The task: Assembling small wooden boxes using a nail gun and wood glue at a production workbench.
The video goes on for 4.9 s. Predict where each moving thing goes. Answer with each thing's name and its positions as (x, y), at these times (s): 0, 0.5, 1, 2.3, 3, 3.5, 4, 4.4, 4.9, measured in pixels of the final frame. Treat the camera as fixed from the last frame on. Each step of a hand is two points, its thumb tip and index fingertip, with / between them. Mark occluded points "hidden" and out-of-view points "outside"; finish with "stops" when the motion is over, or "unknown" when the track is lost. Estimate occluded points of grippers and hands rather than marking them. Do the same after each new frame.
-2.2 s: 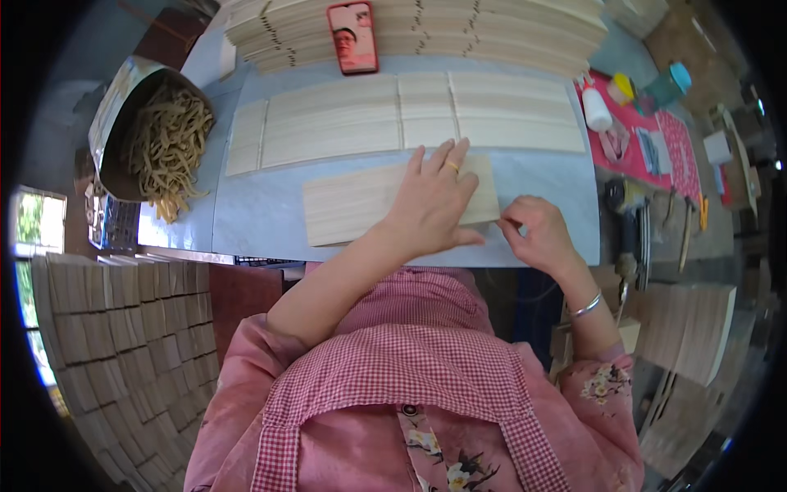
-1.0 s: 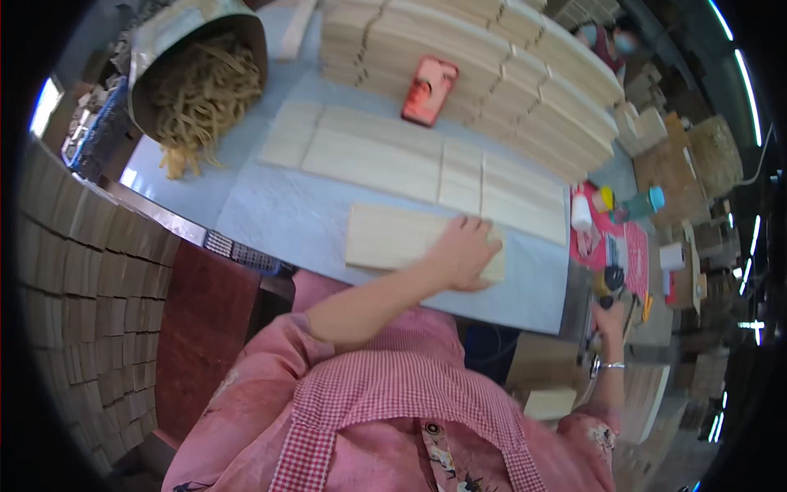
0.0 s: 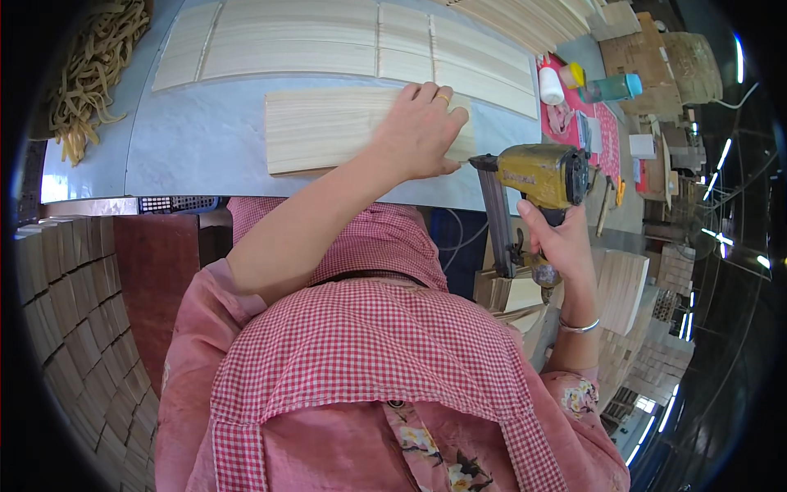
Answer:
small rectangular wooden box: (366, 129) (363, 128) (410, 131) (435, 127) (436, 120) (289, 169) (328, 135) (358, 129) (347, 125)
yellow and black pneumatic nail gun: (537, 184) (545, 181) (533, 194) (496, 188) (440, 190) (474, 197) (525, 197) (506, 216) (505, 237)
left hand: (452, 157)/(449, 119) (418, 162)/(417, 105) (362, 164)/(360, 124) (354, 175)/(348, 136) (355, 176)/(348, 134) (261, 290)/(202, 230) (241, 144)/(217, 125) (268, 98)/(246, 85) (255, 90)/(238, 77)
right hand: (521, 207)/(524, 216) (528, 204)/(533, 209) (521, 218)/(526, 207) (493, 210)/(502, 193) (439, 221)/(452, 203) (465, 219)/(471, 198) (510, 209)/(516, 196) (495, 229)/(503, 216) (486, 250)/(491, 236)

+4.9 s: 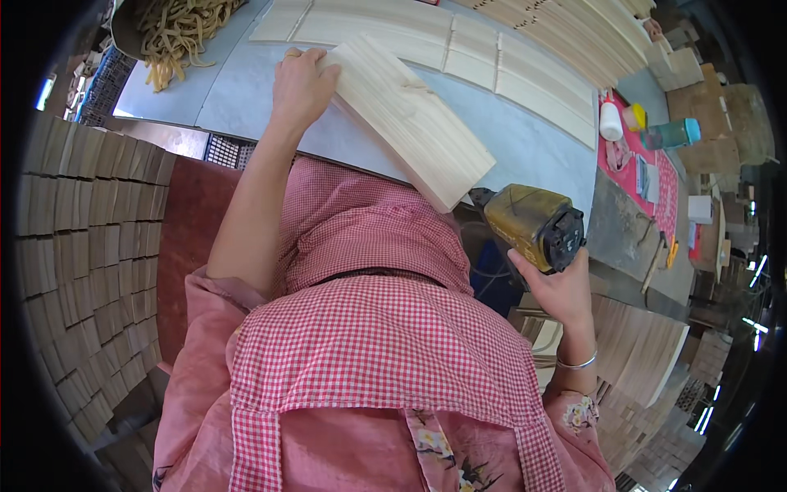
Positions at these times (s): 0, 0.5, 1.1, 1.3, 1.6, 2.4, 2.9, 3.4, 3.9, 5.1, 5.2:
small rectangular wooden box: (409, 121) (405, 121) (420, 123) (428, 125) (421, 130) (415, 126) (411, 123) (407, 123) (406, 117) stops
yellow and black pneumatic nail gun: (534, 229) (539, 230) (605, 207) (615, 200) (599, 196) stops
left hand: (332, 67)/(319, 54) (324, 77)/(311, 63) (342, 83)/(323, 64) (331, 79)/(319, 60) (306, 50)/(308, 27) (329, 80)/(326, 70) (326, 78)/(320, 73) (323, 80)/(317, 76) (317, 75)/(316, 69) stops
right hand: (516, 255)/(525, 244) (518, 248)/(524, 237) (588, 217)/(595, 217) (605, 220)/(620, 211) (594, 216)/(612, 206) (564, 193)/(575, 172) (484, 210)/(482, 181) (477, 204)/(478, 179) (473, 198)/(472, 173) stops

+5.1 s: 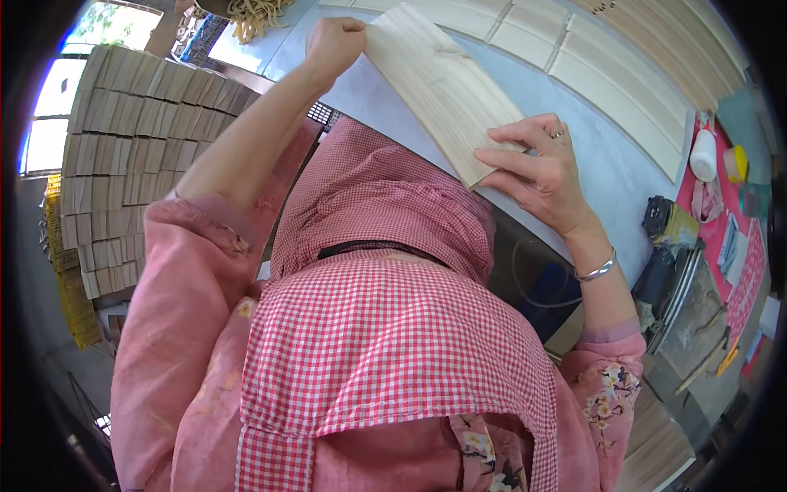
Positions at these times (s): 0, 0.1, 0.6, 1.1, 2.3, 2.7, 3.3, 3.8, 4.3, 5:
left hand: (361, 42)/(366, 36) (361, 38)/(365, 32) (364, 40)/(366, 33) (381, 44)/(368, 32) (473, 184)/(481, 133) (463, 174)/(470, 127) (379, 20)/(380, 23) (380, 24)/(379, 22) (407, 58)/(396, 29) (470, 181)/(480, 164)
right hand: (487, 182)/(483, 158) (483, 183)/(483, 157) (482, 186)/(482, 160) (468, 188)/(481, 158) (490, 177)/(485, 155) (494, 177)/(488, 159) (491, 173)/(484, 152) (489, 174)/(485, 156) (487, 174)/(485, 154) (491, 175)/(492, 144)

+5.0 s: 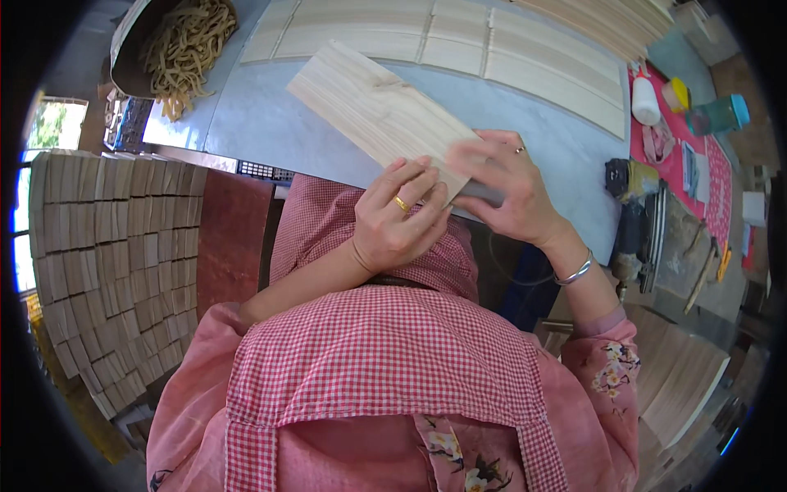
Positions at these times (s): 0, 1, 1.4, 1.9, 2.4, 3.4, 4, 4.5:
yellow and black pneumatic nail gun: (633, 197) (633, 197) (632, 192) (647, 192) (554, 184) (568, 214) (568, 221) (531, 209)
right hand: (458, 195)/(453, 168) (474, 168)/(475, 134) (613, 190)/(639, 171) (627, 228)/(641, 217) (536, 229)/(561, 195) (544, 253)/(573, 222) (553, 258)/(576, 233) (518, 253)/(548, 220)

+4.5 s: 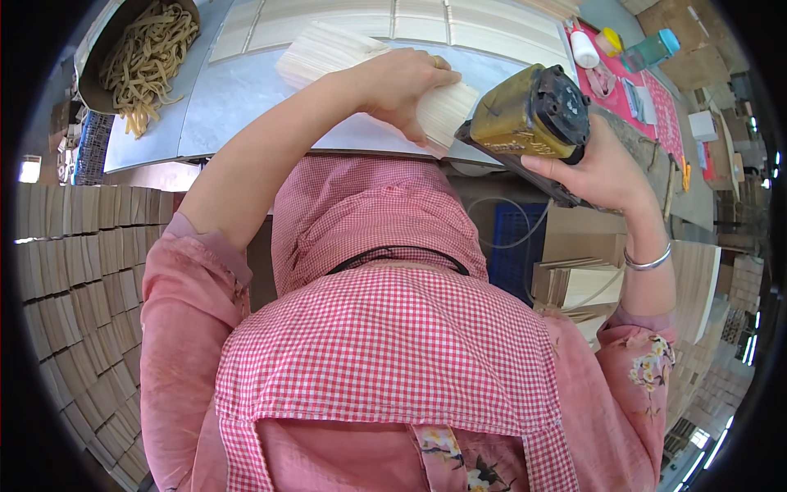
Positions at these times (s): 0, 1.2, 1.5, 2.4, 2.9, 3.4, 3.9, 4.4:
small rectangular wooden box: (378, 86) (398, 18) (393, 27) (348, 94) (353, 96) (352, 94) (340, 89) (340, 86)
yellow and black pneumatic nail gun: (529, 124) (616, 134) (612, 149) stops
left hand: (416, 136)/(451, 76) (329, 64)/outside (338, 57)/outside (422, 69)/(396, 32) (263, 163)/(263, 148) (253, 153)/(253, 141) (242, 134)/(243, 125) (241, 120)/(229, 105)
right hand: (529, 160)/(540, 136) (612, 157)/(626, 134) (609, 169)/(626, 147) (461, 85)/(462, 81) (471, 105)/(467, 98) (455, 128)/(457, 107) (438, 137)/(443, 111) (430, 138)/(437, 107)

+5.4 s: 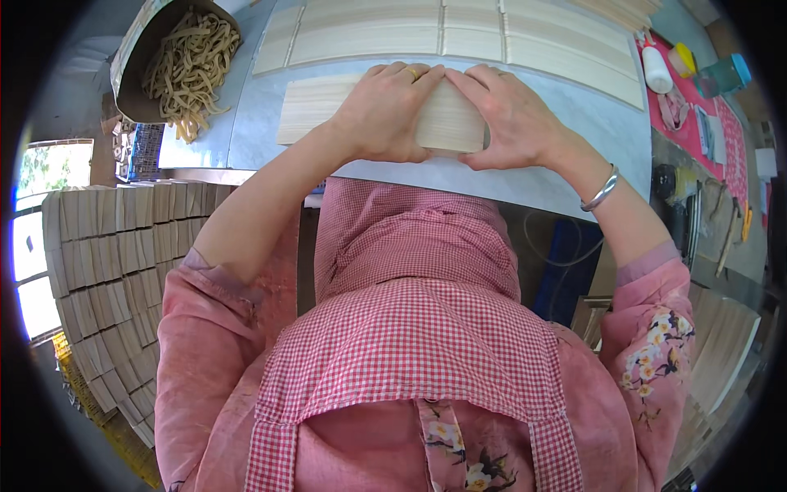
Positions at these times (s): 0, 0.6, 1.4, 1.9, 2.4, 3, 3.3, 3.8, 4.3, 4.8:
small rectangular wooden box: (381, 113) (383, 110) (394, 122) (397, 124) (435, 124) (441, 126) (440, 127) (434, 125) (471, 136) (484, 134)
yellow and black pneumatic nail gun: (676, 197) (676, 197) (676, 197) (676, 197) (680, 193) (623, 160) (604, 142) (599, 141) (609, 189) (601, 181)
left hand: (428, 144)/(440, 68) (424, 143)/(439, 65) (460, 150)/(432, 64) (471, 147)/(436, 62) (505, 140)/(483, 68) (511, 135)/(489, 66) (512, 135)/(489, 67) (507, 149)/(479, 63) (423, 175)/(412, 104) (440, 169)/(433, 102)
right hand: (472, 155)/(453, 73) (477, 161)/(485, 70) (486, 161)/(503, 132) (558, 158)/(583, 127) (672, 211)/(692, 204) (626, 191)/(638, 172) (609, 175)/(621, 159) (603, 174)/(615, 171) (609, 215)/(620, 207) (593, 222)/(606, 216)

